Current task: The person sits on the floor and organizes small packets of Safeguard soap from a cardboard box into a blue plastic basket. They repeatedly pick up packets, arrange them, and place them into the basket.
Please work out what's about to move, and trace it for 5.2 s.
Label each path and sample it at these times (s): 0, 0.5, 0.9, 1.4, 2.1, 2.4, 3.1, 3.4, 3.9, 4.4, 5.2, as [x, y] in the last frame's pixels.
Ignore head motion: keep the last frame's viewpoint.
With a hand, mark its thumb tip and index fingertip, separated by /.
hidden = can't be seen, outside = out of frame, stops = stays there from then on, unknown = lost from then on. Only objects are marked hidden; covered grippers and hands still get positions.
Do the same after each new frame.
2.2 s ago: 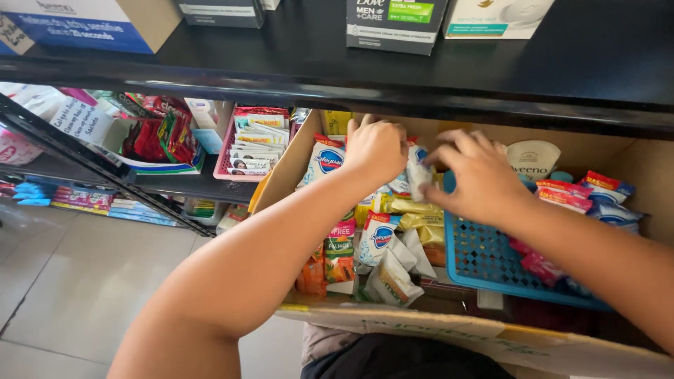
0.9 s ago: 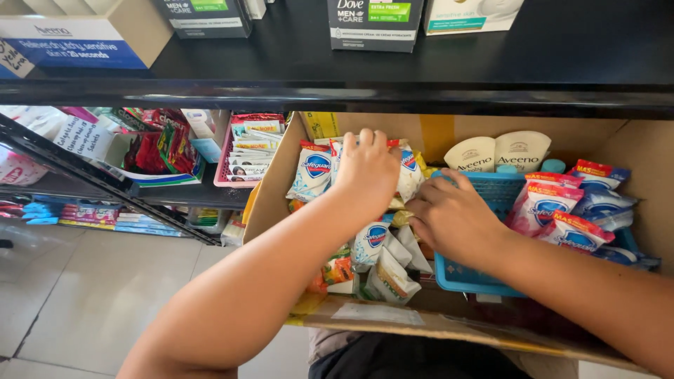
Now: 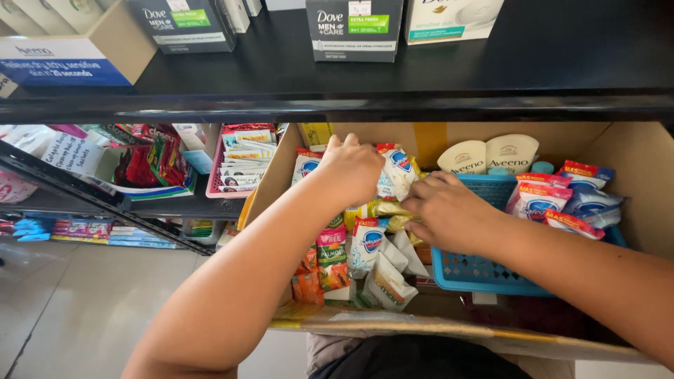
pink Safeguard soap packet: [573, 226] [573, 226] [573, 226] [573, 226] [597, 244] [602, 241] [578, 223] [556, 210] [449, 175] [399, 194] [393, 212]
left hand: [369, 193]/[372, 171] [400, 210]/[401, 183] [435, 208]/[439, 180] [511, 231]/[520, 214] [563, 236]/[567, 204] [571, 236]/[566, 206] [560, 223]/[550, 188] [538, 210]/[525, 182] [443, 171]/[424, 152] [402, 189]/[394, 159] [388, 204]/[392, 181]
right hand: [411, 230]/[402, 208] [428, 226]/[409, 205] [480, 232]/[469, 207] [585, 216]/[581, 196] [607, 230]/[599, 217] [593, 227]/[596, 215] [571, 225]/[576, 197] [549, 206]/[557, 188] [450, 188]/[451, 155] [407, 200]/[410, 164] [406, 205]/[407, 187]

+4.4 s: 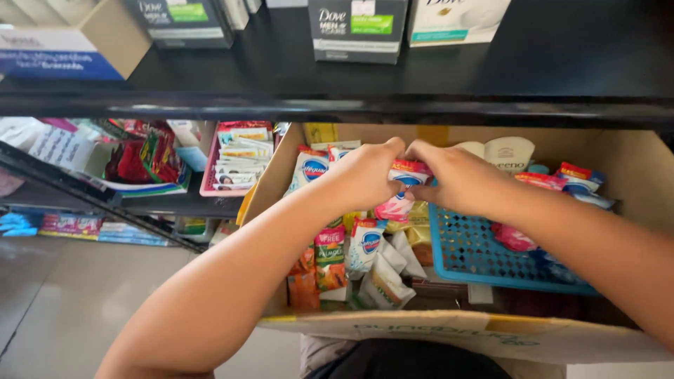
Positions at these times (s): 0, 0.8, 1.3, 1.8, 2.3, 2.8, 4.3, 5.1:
pink Safeguard soap packet: [400, 192] [394, 210] [407, 209] [409, 205] stops
pink Safeguard soap packet: [523, 218] [523, 218] [523, 218] [523, 218] [523, 218] [523, 218] [548, 221] [493, 192]
left hand: [402, 188]/[395, 158] [388, 202]/[392, 180] [399, 203]/[395, 183] [394, 199]/[395, 167] [392, 206]/[397, 162] [422, 219]/[432, 186] [534, 197]/[539, 185] [483, 165]/[475, 153]
right hand: [408, 198]/[410, 162] [405, 204]/[407, 185] [417, 199]/[413, 179] [420, 201]/[414, 175] [420, 203]/[415, 170] [469, 219]/[462, 183] [567, 209]/[568, 189] [517, 172]/[504, 156]

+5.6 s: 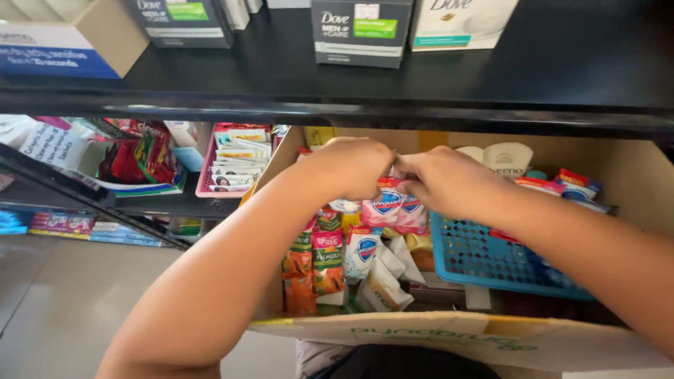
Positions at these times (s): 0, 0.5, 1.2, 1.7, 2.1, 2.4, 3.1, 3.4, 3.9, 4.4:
pink Safeguard soap packet: [383, 203] [370, 210] [367, 215] [367, 216] [364, 213] [366, 212] [375, 213] [380, 209] [387, 201] [387, 201]
pink Safeguard soap packet: [530, 200] [530, 200] [530, 200] [530, 200] [530, 200] [530, 200] [530, 200] [530, 200] [536, 211] [542, 209]
left hand: [371, 199]/[377, 176] [357, 203]/[367, 189] [348, 193]/[354, 182] [346, 233]/[346, 228] [331, 233]/[344, 220] [337, 234]/[348, 222] [343, 238]/[354, 224] [403, 234]/[417, 220] [513, 192]/[513, 164] [522, 199]/[520, 177]
right hand: [399, 192]/[398, 179] [394, 210]/[394, 186] [390, 221]/[388, 200] [395, 220]/[391, 203] [393, 223]/[384, 204] [396, 224]/[382, 204] [410, 224]/[393, 206] [476, 230]/[459, 207] [557, 204]/[563, 188] [564, 214]/[559, 172]

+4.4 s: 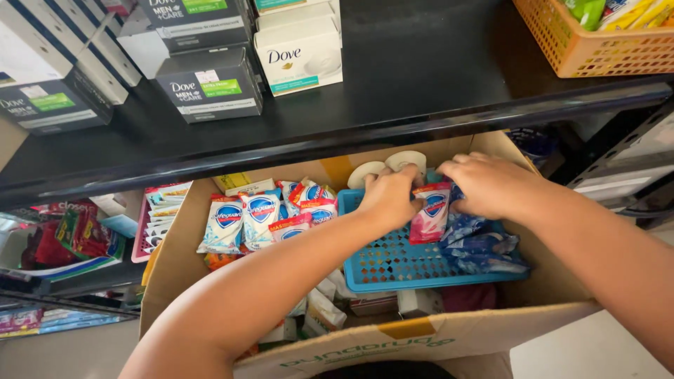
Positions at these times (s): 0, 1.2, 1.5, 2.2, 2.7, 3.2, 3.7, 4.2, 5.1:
pink Safeguard soap packet: [431, 213] [310, 222] [288, 247] [295, 261] stops
left hand: [423, 205]/[417, 186] [317, 223]/[313, 193] [292, 247]/[290, 220] [281, 256]/[284, 235] [279, 260]/[282, 236] [266, 248]/[273, 235] [280, 256]/[283, 236] [362, 272]/[371, 247] [493, 268]/[490, 249]
right hand: [457, 211]/[445, 175] [334, 194]/[339, 192] [301, 241]/[306, 216] [309, 248]/[315, 238] [306, 252]/[308, 237] [305, 255]/[300, 233] [318, 259]/[314, 233] [461, 245]/[459, 222] [537, 284]/[531, 264]

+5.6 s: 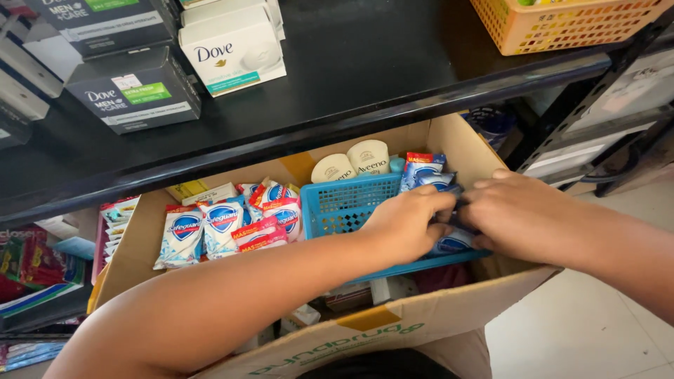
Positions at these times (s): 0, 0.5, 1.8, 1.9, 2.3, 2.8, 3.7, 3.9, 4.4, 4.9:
blue Safeguard soap packet: [453, 223] [421, 224] [234, 231] [234, 234] [249, 257] [247, 272] [244, 284] stops
left hand: [449, 233]/[442, 222] [417, 212]/[404, 203] [258, 230]/[248, 201] [257, 234]/[252, 203] [254, 262]/[259, 232] [240, 258]/[245, 256] [249, 254]/[249, 243] [250, 251]/[249, 244] [241, 257]/[245, 246] [243, 259]/[249, 246]
right hand: [483, 249]/[476, 231] [447, 225]/[443, 208] [260, 227]/[260, 196] [263, 228]/[271, 200] [271, 259]/[269, 232] [279, 262]/[283, 243] [276, 256]/[277, 239] [276, 256]/[277, 239] [274, 255]/[272, 242] [274, 250]/[274, 240]

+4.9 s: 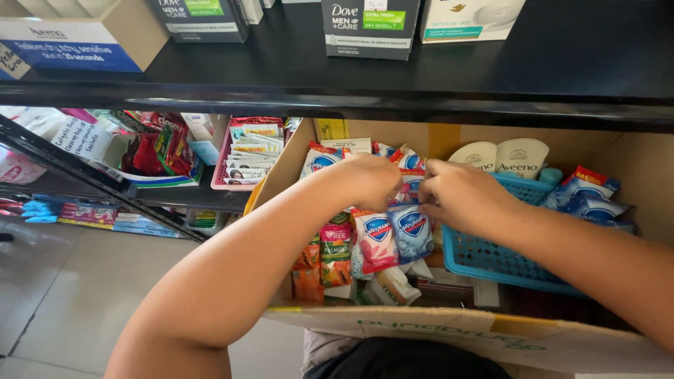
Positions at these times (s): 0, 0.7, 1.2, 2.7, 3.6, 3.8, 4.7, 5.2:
blue Safeguard soap packet: [596, 262] [596, 262] [596, 262] [647, 263] [639, 241] [639, 225] [425, 171] [413, 182]
left hand: [381, 210]/[386, 199] [388, 209]/[395, 203] [469, 237]/[474, 221] [618, 284]/[604, 254] [625, 236]/[601, 236] [621, 221]/[600, 215] [417, 167]/[419, 149] [406, 164]/[406, 156]
right hand: [424, 213]/[424, 203] [428, 219]/[421, 201] [512, 236]/[509, 216] outside/[673, 262] [664, 256]/[653, 231] [646, 236]/[648, 202] [436, 173]/[442, 153] [419, 188]/[425, 168]

